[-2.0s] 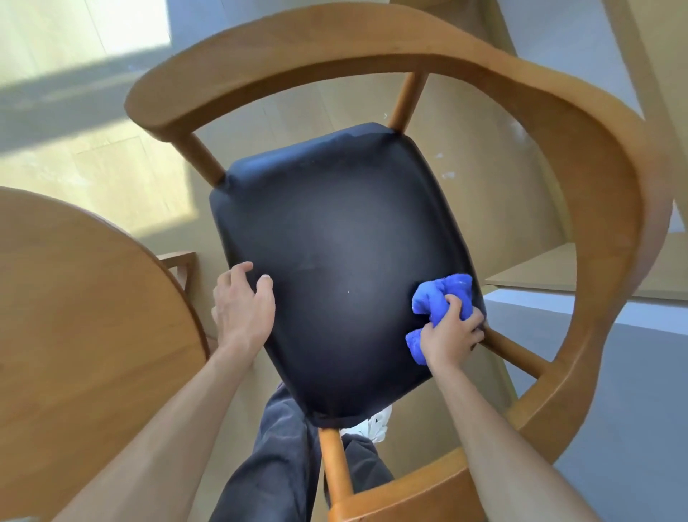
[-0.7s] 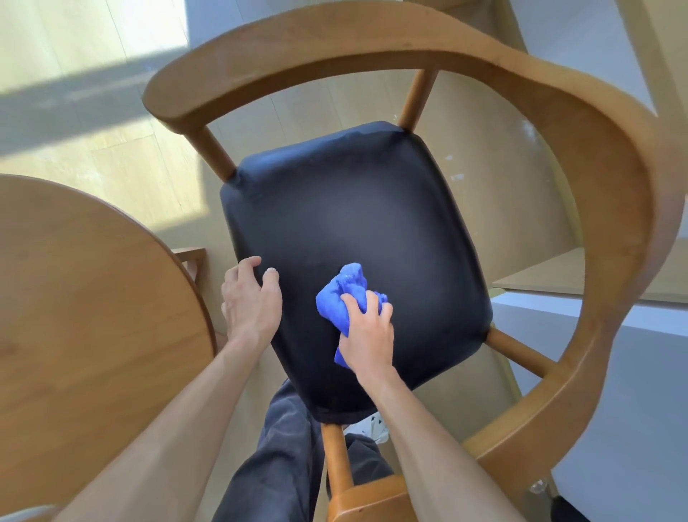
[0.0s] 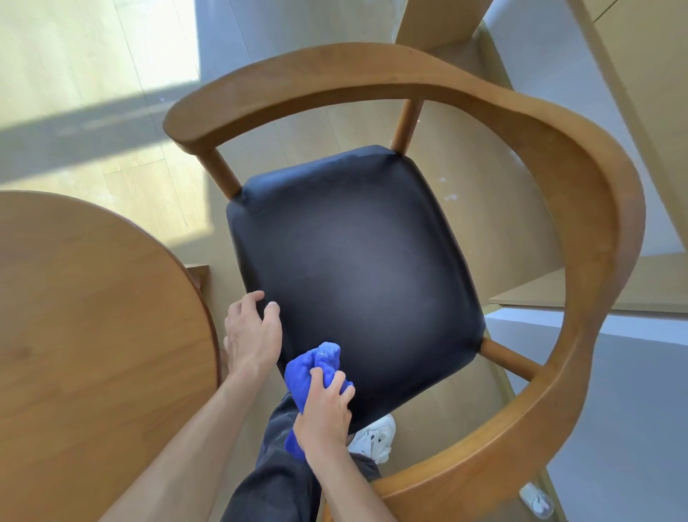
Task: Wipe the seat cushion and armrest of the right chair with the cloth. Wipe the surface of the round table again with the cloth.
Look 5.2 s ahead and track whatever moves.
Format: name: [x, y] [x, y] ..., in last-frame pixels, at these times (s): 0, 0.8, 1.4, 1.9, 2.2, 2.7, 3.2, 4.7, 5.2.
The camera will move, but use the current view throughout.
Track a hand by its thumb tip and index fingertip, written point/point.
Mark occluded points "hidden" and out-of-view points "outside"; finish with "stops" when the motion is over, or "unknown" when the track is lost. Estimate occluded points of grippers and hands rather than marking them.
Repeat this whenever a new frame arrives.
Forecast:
blue cloth: [312, 375] [320, 408] outside hidden hidden hidden hidden hidden hidden
left hand: [267, 303]/[262, 291] [238, 344]/[231, 328] outside/[152, 519] unknown
right hand: [307, 408]/[316, 368] [315, 409]/[306, 397] outside unknown

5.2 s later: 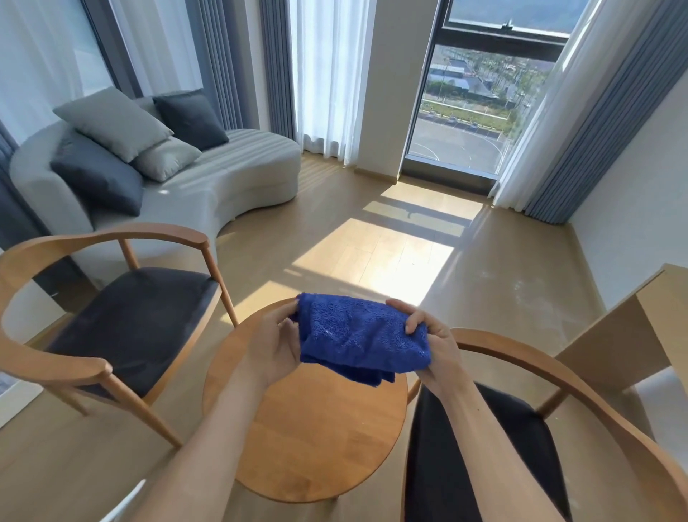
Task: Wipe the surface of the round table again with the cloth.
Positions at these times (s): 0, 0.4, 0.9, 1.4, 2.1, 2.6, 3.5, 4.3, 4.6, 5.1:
blue cloth: [360, 336] [351, 345] [343, 393] [363, 463] [349, 420] [344, 412] [235, 445] [368, 401] [300, 379] [235, 381]
left hand: [310, 302]/[322, 307] [323, 327]/[328, 314] [346, 342]/[343, 324] [294, 409]/[293, 407] [303, 422]/[295, 412] [282, 418]/[274, 415] [210, 384]/[211, 392] [209, 384]/[204, 387] [207, 382]/[205, 386] [210, 377]/[213, 384]
right hand: [398, 334]/[405, 336] [392, 347]/[384, 312] [341, 381]/[334, 382] [361, 455]/[357, 440] [322, 442]/[339, 414] [336, 434]/[340, 409] [231, 460]/[223, 447] [354, 402]/[373, 391] [278, 391]/[295, 371] [230, 395]/[227, 381]

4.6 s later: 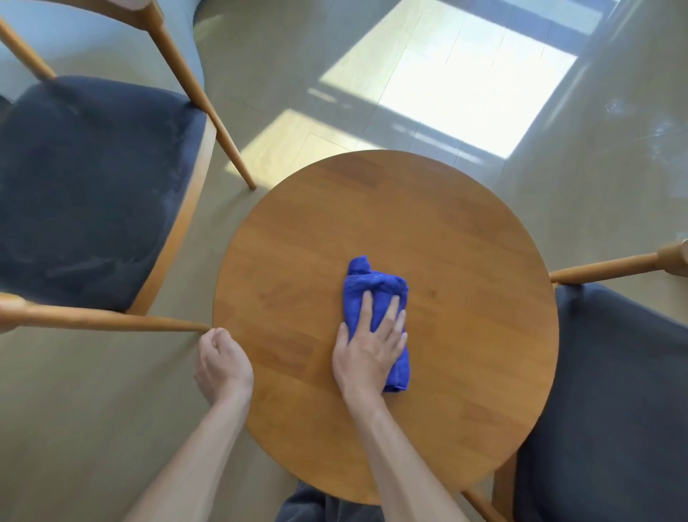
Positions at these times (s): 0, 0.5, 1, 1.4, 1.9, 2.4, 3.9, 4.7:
blue cloth: [375, 312] [262, 315] [434, 256] [565, 331] [530, 320] [517, 315] [526, 300] [284, 218]
left hand: [212, 331]/[211, 327] [216, 316]/[225, 319] [266, 288]/[235, 281] [277, 282]/[246, 275] [284, 285]/[248, 278] [311, 284]/[273, 266] [373, 295]/[344, 259] [359, 306]/[336, 267]
right hand: [337, 331]/[365, 298] [258, 343]/[248, 316] [420, 275]/[432, 246] [545, 329]/[578, 326] [515, 331]/[528, 314] [498, 327]/[512, 308] [507, 299]/[528, 288] [289, 234]/[272, 216]

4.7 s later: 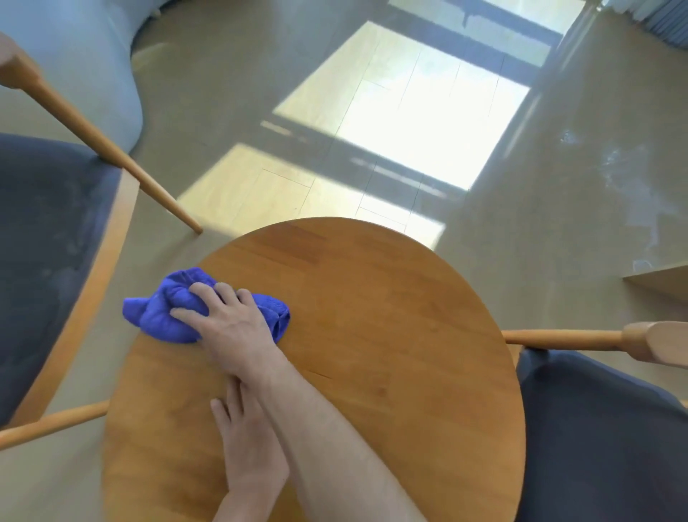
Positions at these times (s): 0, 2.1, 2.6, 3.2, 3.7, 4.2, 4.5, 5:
blue cloth: [199, 310] [332, 260] hidden hidden [426, 320] [136, 459] [164, 476] outside
left hand: [295, 410]/[267, 361] [306, 429]/[277, 360] unknown
right hand: [204, 330]/[183, 309] [308, 273]/[324, 247] unknown

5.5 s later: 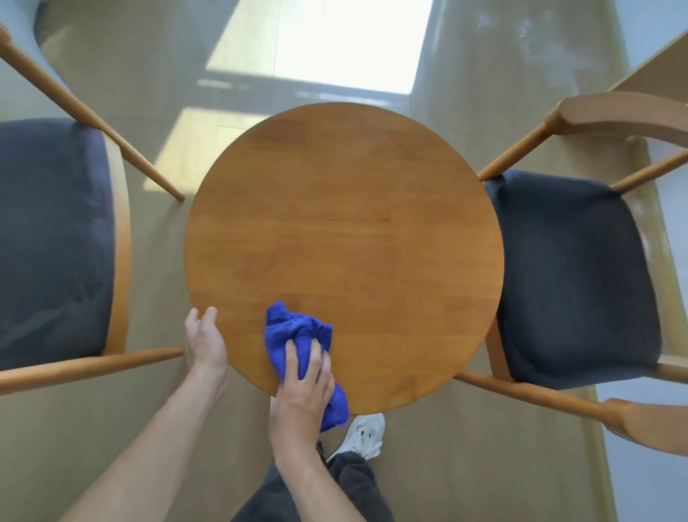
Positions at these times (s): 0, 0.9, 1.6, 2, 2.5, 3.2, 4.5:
blue cloth: [302, 355] [327, 311] [324, 295] [447, 317] [380, 290] [402, 263] [340, 313]
left hand: [209, 308]/[194, 304] [313, 278]/[301, 269] [393, 248]/[431, 236] [333, 176]/[364, 234] [346, 229]/[348, 185] [307, 230]/[337, 196] [301, 326]/[292, 288]
right hand: [275, 400]/[284, 347] [352, 273]/[332, 285] [399, 308]/[375, 184] [503, 244]/[462, 206] [474, 305]/[445, 222] [502, 265]/[574, 264] [380, 326]/[392, 293]

